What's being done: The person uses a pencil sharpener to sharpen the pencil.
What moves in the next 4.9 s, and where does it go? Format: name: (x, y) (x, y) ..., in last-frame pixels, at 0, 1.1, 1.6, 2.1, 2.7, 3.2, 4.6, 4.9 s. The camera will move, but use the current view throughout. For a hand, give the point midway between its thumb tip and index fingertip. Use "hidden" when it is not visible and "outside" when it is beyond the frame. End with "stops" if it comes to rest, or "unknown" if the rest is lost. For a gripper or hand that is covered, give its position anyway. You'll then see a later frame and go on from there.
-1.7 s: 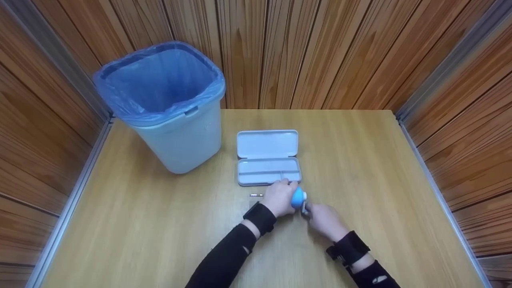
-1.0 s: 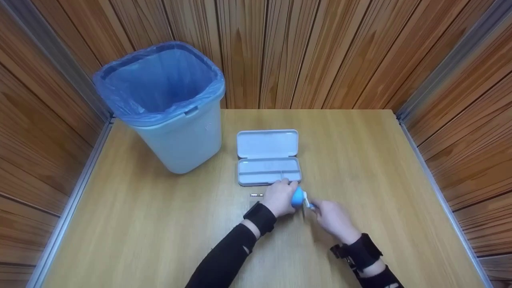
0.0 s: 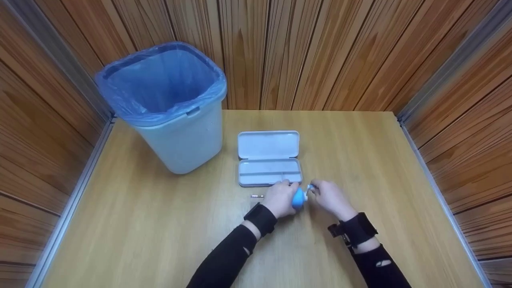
right hand: (315, 191) (310, 197) (311, 207) (311, 212) (313, 217) (316, 211) (313, 187) (312, 187)

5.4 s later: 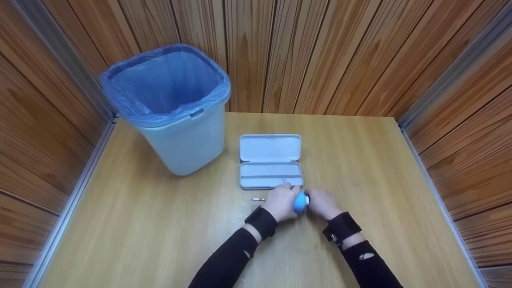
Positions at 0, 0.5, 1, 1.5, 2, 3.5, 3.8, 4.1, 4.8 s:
right hand: (310, 200) (312, 212) (313, 222) (316, 221) (319, 211) (312, 192) (310, 197) (310, 206) (311, 217)

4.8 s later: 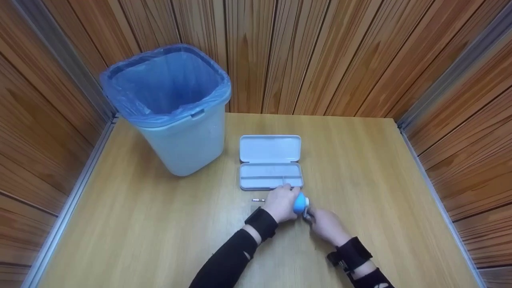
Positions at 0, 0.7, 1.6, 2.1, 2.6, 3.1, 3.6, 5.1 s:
right hand: (311, 218) (316, 219) (316, 193) (312, 192) (309, 207) (310, 215) (313, 223) (318, 201)

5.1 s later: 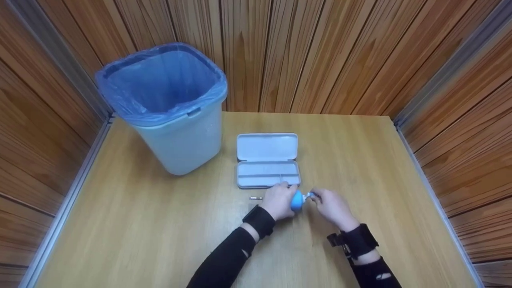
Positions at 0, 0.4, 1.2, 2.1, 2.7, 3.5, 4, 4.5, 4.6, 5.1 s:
right hand: (315, 198) (314, 193) (309, 190) (307, 208) (309, 218) (314, 210) (314, 198) (312, 189) (311, 188) (307, 193)

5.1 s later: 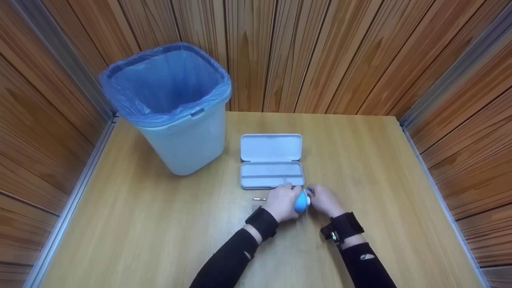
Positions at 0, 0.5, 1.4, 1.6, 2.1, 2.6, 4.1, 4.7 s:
right hand: (311, 194) (311, 206) (312, 219) (314, 222) (317, 219) (319, 206) (314, 189) (312, 205)

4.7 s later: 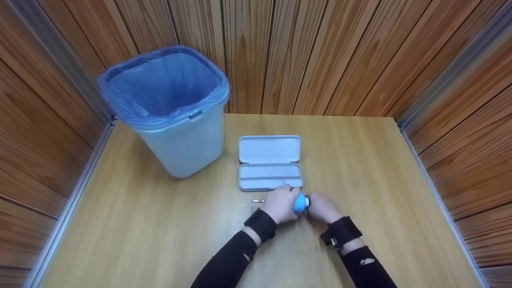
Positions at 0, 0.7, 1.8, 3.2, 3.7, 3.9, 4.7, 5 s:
right hand: (310, 207) (311, 217) (317, 217) (314, 191) (312, 191) (311, 193) (310, 208) (310, 212)

